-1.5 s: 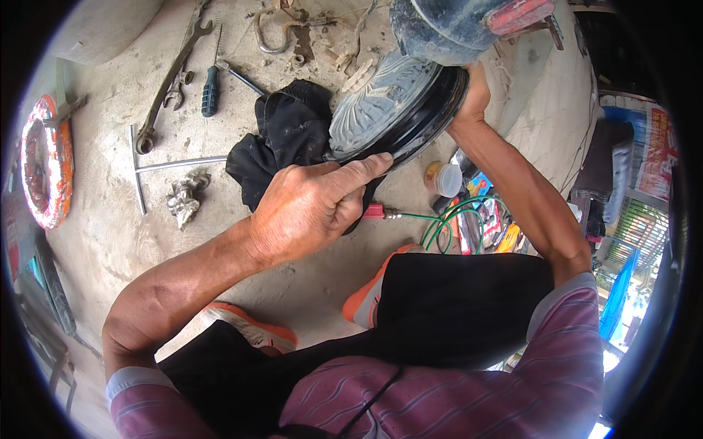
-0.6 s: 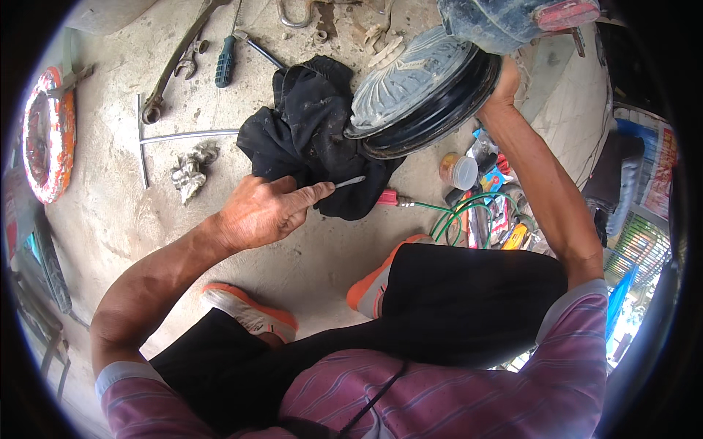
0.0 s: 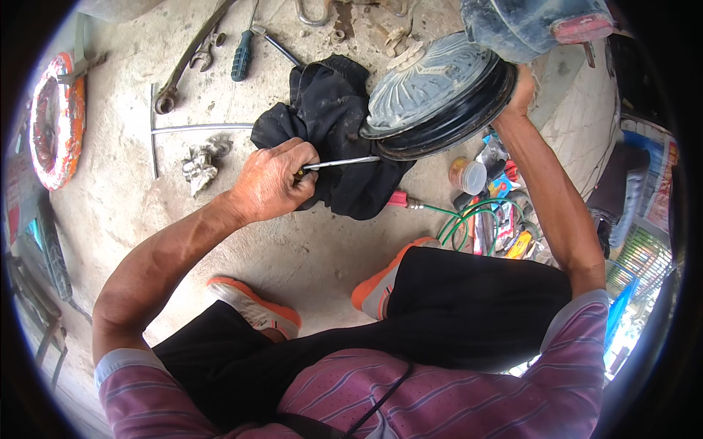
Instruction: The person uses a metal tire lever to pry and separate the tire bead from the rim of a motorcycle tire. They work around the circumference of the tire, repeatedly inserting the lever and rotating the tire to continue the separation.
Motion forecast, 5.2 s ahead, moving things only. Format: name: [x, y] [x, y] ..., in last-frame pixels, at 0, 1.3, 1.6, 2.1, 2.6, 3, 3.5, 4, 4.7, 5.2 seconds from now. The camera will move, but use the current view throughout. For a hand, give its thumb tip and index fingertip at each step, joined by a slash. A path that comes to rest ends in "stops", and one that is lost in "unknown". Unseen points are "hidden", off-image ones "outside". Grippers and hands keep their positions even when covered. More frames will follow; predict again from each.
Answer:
flat metal lever with yellow and black handle: [332, 164] [417, 151] [416, 157] [453, 139] [483, 103] [467, 125] [484, 91] [470, 114] [458, 105] [482, 108]
left hand: [306, 176]/[315, 159] [371, 180]/[403, 147] [368, 186]/[404, 157] [403, 183]/[444, 137] [444, 134]/[459, 112] [437, 140]/[451, 128] [465, 103]/[471, 98] [442, 137]/[447, 117] [404, 149]/[431, 116] [448, 146]/[464, 112]
right hand: [514, 51]/[493, 41] [504, 35]/[478, 32] [508, 31]/[477, 27] [504, 39]/[477, 27] [497, 43]/[472, 28] [498, 45]/[472, 31] [493, 53]/[472, 35] [500, 43]/[473, 31] [496, 44]/[471, 31] [495, 47]/[470, 33]

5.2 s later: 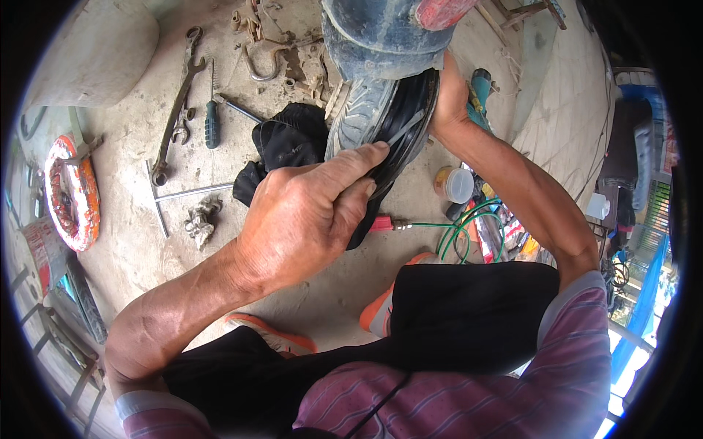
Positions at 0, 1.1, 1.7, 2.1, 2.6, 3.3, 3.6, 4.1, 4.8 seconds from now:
grey wheel hub with black rim: [383, 119] [411, 119] [407, 120] [400, 117] [408, 123] [390, 124] [372, 124] [370, 107] [382, 129]
flat metal lever with yellow and black handle: [397, 136] [420, 94] [416, 96] [416, 102] [409, 93] [404, 105] [350, 118] [360, 128] [385, 179]
left hand: [366, 186]/[380, 146] [392, 134]/[395, 103] [385, 141]/[387, 111] [383, 145]/[390, 112] [370, 136]/[378, 107] [376, 157]/[383, 123] [347, 134]/[355, 96] [326, 186]/[341, 138] [348, 222]/[370, 183]
right hand: [437, 50]/[409, 44] [435, 57]/[412, 45] [429, 62]/[405, 47] [424, 42]/[409, 47] [423, 35]/[401, 39] [411, 42]/[389, 38] [390, 52]/[379, 36] [412, 34]/[399, 27] [434, 52]/[408, 43]

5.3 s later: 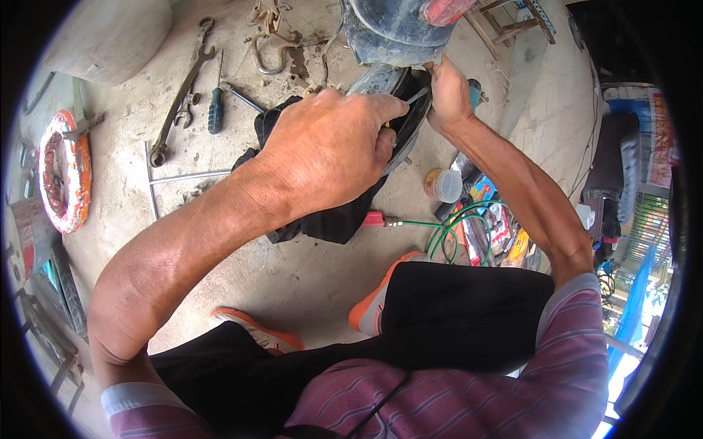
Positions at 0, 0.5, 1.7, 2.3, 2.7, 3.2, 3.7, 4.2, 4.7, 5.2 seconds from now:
grey wheel hub with black rim: [404, 119] [380, 119] [405, 79] [382, 115] [381, 122] [386, 120] [386, 120] [387, 117] [375, 122] [372, 127]
flat metal lever with yellow and black handle: [414, 99] [398, 144] [420, 92] [395, 141] [372, 164] [379, 160] [358, 181] [378, 166] [379, 161] [352, 184]
left hand: [377, 135]/[390, 107] [361, 178]/[377, 150] [379, 132]/[385, 121] [349, 189]/[373, 150] [323, 203]/[355, 167] [330, 200]/[360, 168] [316, 216]/[344, 185] [335, 208]/[360, 168] [330, 207]/[357, 169] [314, 212]/[344, 180]
right hand: [426, 52]/[402, 44] [431, 50]/[405, 46] [432, 45]/[408, 45] [435, 49]/[411, 48] [441, 40]/[418, 39] [444, 40]/[421, 39] [433, 43]/[420, 37] [429, 51]/[420, 43] [415, 56]/[410, 42] [416, 57]/[408, 45]

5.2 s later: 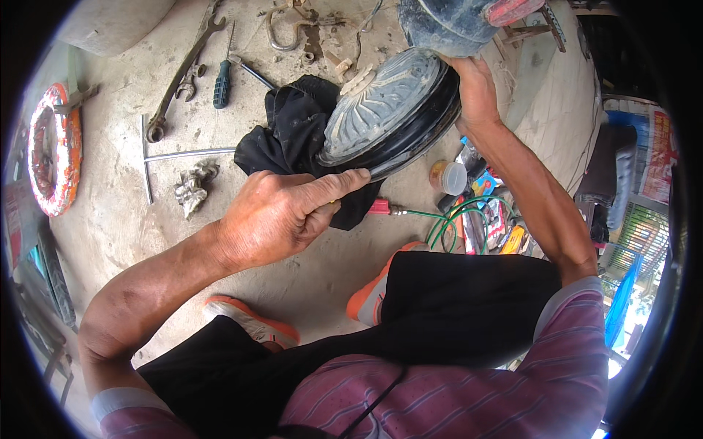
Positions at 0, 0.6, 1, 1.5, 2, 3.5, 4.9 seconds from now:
grey wheel hub with black rim: [390, 114] [393, 110] [395, 112] [403, 94] [400, 102] [418, 85] [390, 105]
flat metal lever with yellow and black handle: [378, 170] [413, 138] [406, 152] [438, 111] [435, 129] [456, 102] [338, 164]
left hand: [334, 198]/[370, 165] [354, 183]/[392, 148] [356, 192]/[392, 150] [385, 166]/[409, 126] [389, 171]/[412, 133] [410, 147]/[410, 129] [286, 193]/[319, 164]
right hand: [443, 51]/[435, 38] [444, 50]/[434, 38] [453, 55]/[437, 41] [456, 57]/[441, 42] [458, 61]/[442, 50] [460, 53]/[445, 45] [405, 120]/[404, 146]

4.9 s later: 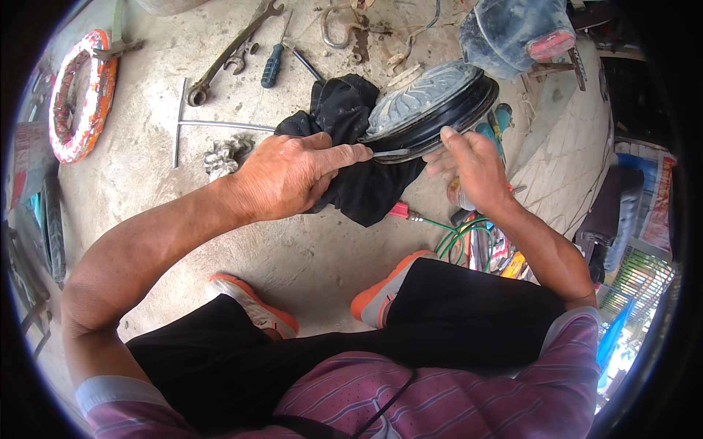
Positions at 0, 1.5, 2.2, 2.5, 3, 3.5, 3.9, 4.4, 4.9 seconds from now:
grey wheel hub with black rim: [431, 112] [431, 117] [432, 121] [433, 120] [433, 111] [433, 112] [433, 108] [435, 107] [447, 97]
flat metal lever with yellow and black handle: [380, 155] [417, 158] [419, 159] [432, 153] [470, 119] [467, 120] [468, 116] [471, 117] [482, 105]
left hand: [326, 173]/[362, 152] [367, 189]/[405, 154] [367, 191]/[406, 156] [379, 187]/[418, 154] [437, 149]/[454, 125] [433, 141]/[450, 125] [429, 146]/[446, 125] [425, 146]/[448, 120] [441, 132]/[454, 115]
right hand: [443, 126]/[436, 151] [484, 75]/[468, 69] [484, 77]/[471, 70] [479, 78]/[468, 71] [488, 79]/[473, 65] [484, 80]/[476, 64] [487, 74]/[474, 63] [488, 77]/[476, 66] [489, 78]/[479, 65]

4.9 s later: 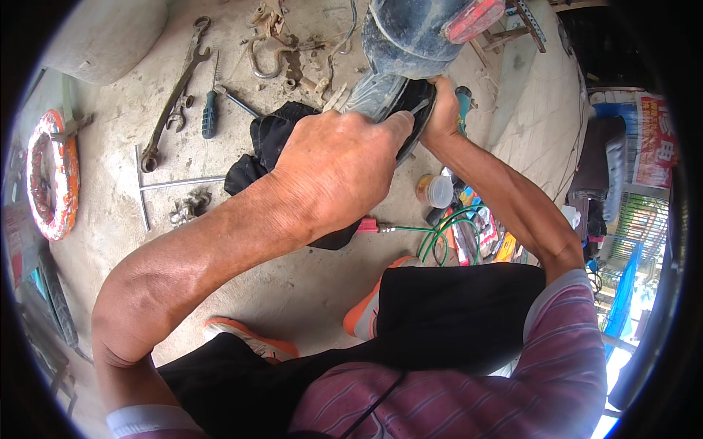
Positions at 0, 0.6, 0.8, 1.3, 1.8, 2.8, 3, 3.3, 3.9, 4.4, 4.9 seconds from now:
grey wheel hub with black rim: [392, 101] [384, 103] [387, 107] [389, 95] [398, 87] [418, 92] [390, 99] [390, 102] [380, 122] [387, 101] [376, 123]
flat metal lever with yellow and black handle: [416, 110] [408, 116] [414, 119] [414, 102] [420, 94] [418, 104] [417, 106] [418, 112] [401, 139] [414, 111] [396, 145]
left hand: [374, 153]/[387, 129] [370, 159]/[386, 131] [373, 162]/[389, 137] [372, 146]/[387, 125] [377, 135]/[388, 113] [385, 118]/[401, 95] [374, 144]/[393, 117] [370, 150]/[391, 122] [355, 184]/[378, 146] [367, 157]/[386, 126] [343, 201]/[374, 148]

